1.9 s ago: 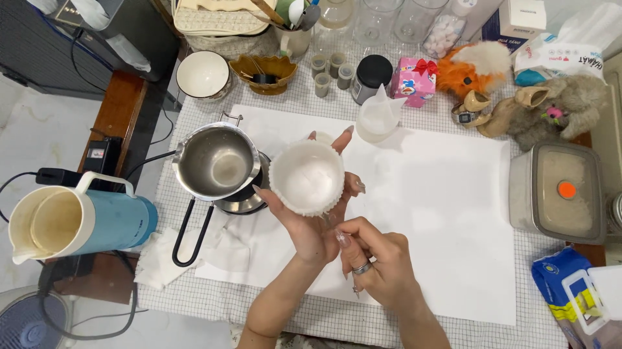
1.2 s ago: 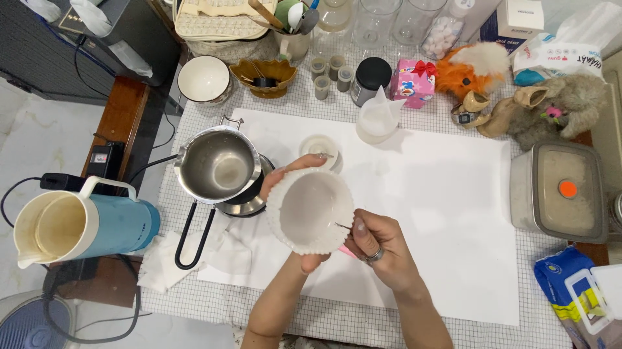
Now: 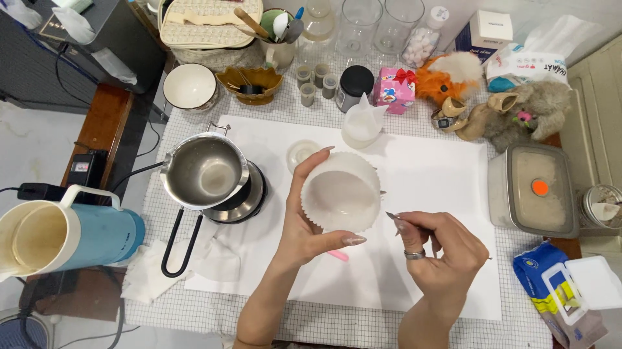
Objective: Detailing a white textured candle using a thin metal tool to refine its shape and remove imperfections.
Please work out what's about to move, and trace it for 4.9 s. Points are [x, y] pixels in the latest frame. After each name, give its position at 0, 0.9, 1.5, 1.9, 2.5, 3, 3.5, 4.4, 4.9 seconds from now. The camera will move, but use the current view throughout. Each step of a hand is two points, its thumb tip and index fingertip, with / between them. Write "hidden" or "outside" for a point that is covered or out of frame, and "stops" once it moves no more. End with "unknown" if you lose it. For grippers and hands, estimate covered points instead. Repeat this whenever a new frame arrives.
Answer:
white ribbed cup-shaped candle: [341, 193] [345, 203] [349, 207] [352, 207] [351, 208] [354, 212] [347, 202] [350, 210] [349, 208]
thin metal sculpting tool: [437, 236] [441, 258] [447, 264] [446, 267] [446, 269] [440, 276] [451, 262] [450, 264] [444, 258]
left hand: [360, 241]/[326, 154] [352, 237]/[337, 164] [351, 238]/[347, 167] [363, 242]/[346, 170] [371, 246]/[346, 171] [361, 250]/[349, 173] [352, 227]/[343, 165] [375, 239]/[341, 176] [371, 237]/[343, 172]
right hand: [405, 215]/[405, 220] [392, 240]/[396, 234] [404, 247]/[402, 242] [388, 243]/[395, 241] [387, 247]/[393, 246] [386, 265]/[390, 257] [407, 238]/[405, 237] [404, 231]/[400, 238] [398, 232]/[393, 238]

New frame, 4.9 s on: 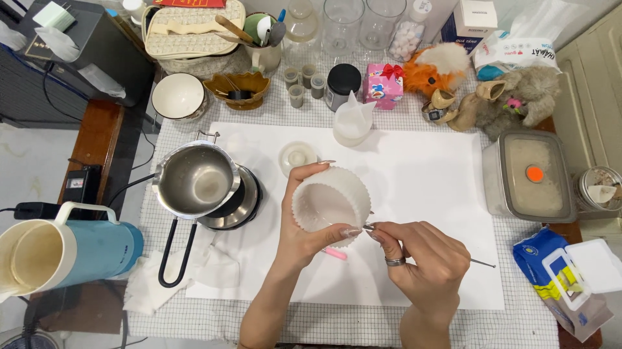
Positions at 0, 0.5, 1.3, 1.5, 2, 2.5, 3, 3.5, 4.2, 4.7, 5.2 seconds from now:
white ribbed cup-shaped candle: [331, 204] [339, 200] [358, 191] [353, 201] [360, 234] [345, 203] [348, 212] [358, 216] [341, 211] [351, 231] [368, 247]
thin metal sculpting tool: [429, 247] [409, 253] [405, 209] [399, 214] [428, 240] [432, 220] [439, 241] [461, 273] [453, 293] [443, 301] [421, 312]
left hand: [354, 231]/[324, 168] [337, 195]/[328, 166] [352, 202]/[341, 159] [358, 209]/[359, 166] [361, 253]/[386, 178] [378, 235]/[345, 172] [373, 248]/[351, 173] [380, 256]/[360, 176] [377, 239]/[335, 195] [340, 272]/[364, 202] [336, 265]/[396, 218]
right hand: [382, 224]/[378, 231] [364, 253]/[366, 248] [368, 199]/[382, 181] [374, 204]/[379, 179] [385, 228]/[381, 223] [422, 219]/[414, 175] [434, 234]/[451, 227] [446, 280]/[445, 245] [408, 284]/[406, 261] [405, 295]/[403, 276] [395, 309]/[396, 289]

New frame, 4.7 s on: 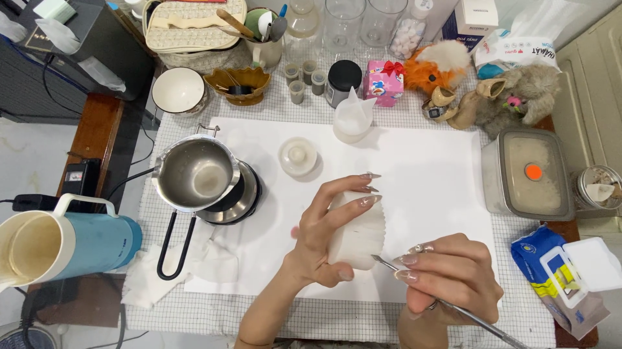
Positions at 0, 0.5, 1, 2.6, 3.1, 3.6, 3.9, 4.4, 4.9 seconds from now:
white ribbed cup-shaped candle: [357, 233] [374, 250] [375, 253] [340, 222] [332, 227] [326, 229] [330, 228] [329, 229] [334, 231]
thin metal sculpting tool: [449, 304] [426, 315] [425, 314] [460, 293] [449, 278] [420, 267] [417, 260] stops
left hand: [345, 274]/[369, 203] [342, 268]/[401, 219] [363, 293]/[402, 224] [305, 227]/[339, 170] [362, 290]/[343, 183] [353, 271]/[318, 168] [353, 260]/[329, 174] [343, 257]/[323, 170] [347, 258]/[331, 171]
right hand: [410, 298]/[409, 278] [400, 312]/[400, 292] [399, 315]/[398, 296] [426, 275]/[444, 279] [395, 275]/[406, 270] [378, 275]/[380, 269] [379, 270]/[379, 265] [375, 267]/[374, 262] [374, 266]/[373, 263]

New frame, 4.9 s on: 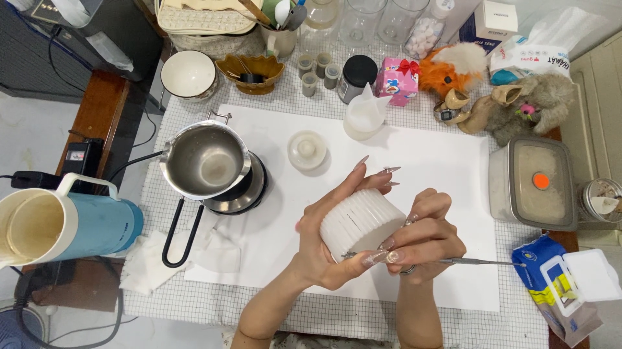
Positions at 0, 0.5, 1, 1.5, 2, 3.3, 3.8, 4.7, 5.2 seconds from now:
white ribbed cup-shaped candle: [362, 226] [362, 227] [362, 226] [361, 223] [328, 188] [355, 211] [347, 197] [348, 207] [345, 206]
thin metal sculpting tool: [434, 260] [436, 261] [434, 263] [431, 268] [385, 248] [395, 229] [396, 226] [391, 227] [389, 226]
left hand: [375, 255]/[360, 165] [375, 255]/[363, 169] [370, 254]/[361, 168] [369, 248]/[362, 168] [329, 200]/[327, 145] [352, 269]/[349, 187] [376, 246]/[340, 176] [371, 232]/[341, 181] [362, 228]/[334, 177]
right hand: [395, 264]/[392, 261] [392, 266]/[393, 262] [389, 264]/[391, 263] [386, 261]/[388, 261] [403, 303]/[383, 251] [392, 228]/[382, 233] [392, 226]/[384, 224] [385, 223]/[378, 225] [380, 221]/[371, 224]

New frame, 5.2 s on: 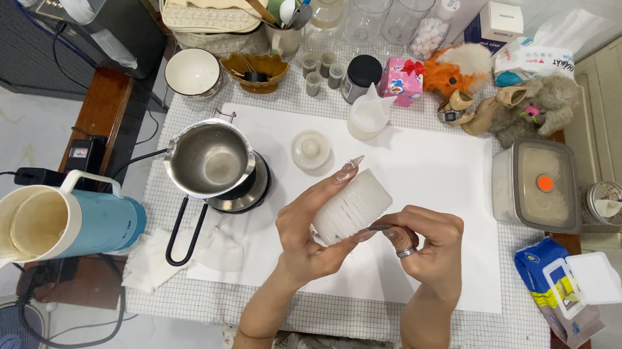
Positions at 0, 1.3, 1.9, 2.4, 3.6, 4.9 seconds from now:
white ribbed cup-shaped candle: [352, 207] [341, 179] [358, 173] [339, 174] [337, 170] [348, 168]
thin metal sculpting tool: [395, 228] [408, 223] [428, 228] [424, 228] [363, 230] [378, 231]
left hand: [369, 229]/[342, 178] [293, 182]/[322, 133] [360, 205]/[334, 127] [380, 195]/[316, 142] [303, 169]/[309, 136] [346, 177]/[327, 143]
right hand: [386, 222]/[377, 225] [413, 222]/[405, 219] [432, 226]/[421, 220] [422, 226]/[431, 217] [357, 227]/[365, 189] [368, 223]/[376, 184]

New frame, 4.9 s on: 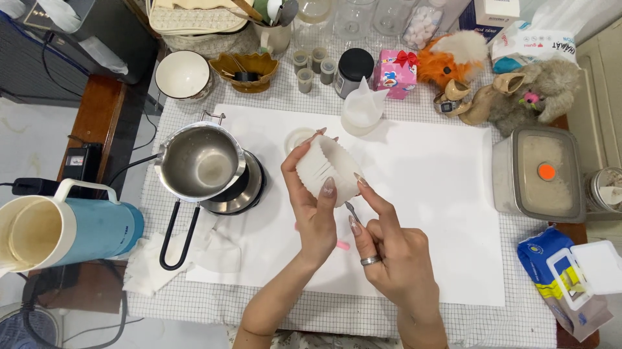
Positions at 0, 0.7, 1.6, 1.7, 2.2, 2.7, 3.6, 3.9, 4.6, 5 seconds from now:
thin metal sculpting tool: [365, 233] [379, 223] [372, 230] [372, 229] [375, 226] [369, 230] [364, 231] [362, 229] [369, 227] [372, 226]
left hand: [326, 180]/[309, 145] [336, 178]/[321, 145] [343, 178]/[323, 146] [343, 179]/[323, 146] [343, 180]/[323, 147] [333, 175]/[320, 144] [333, 176]/[320, 146] [332, 171]/[322, 143] [340, 178]/[322, 149] [344, 180]/[324, 150]
right hand: [356, 225]/[362, 185] [376, 215]/[368, 189] [367, 219]/[367, 188] [369, 220]/[368, 187] [372, 218]/[368, 187] [366, 224]/[369, 188] [361, 227]/[366, 187] [358, 225]/[366, 186] [367, 220]/[368, 187] [370, 219]/[372, 187]

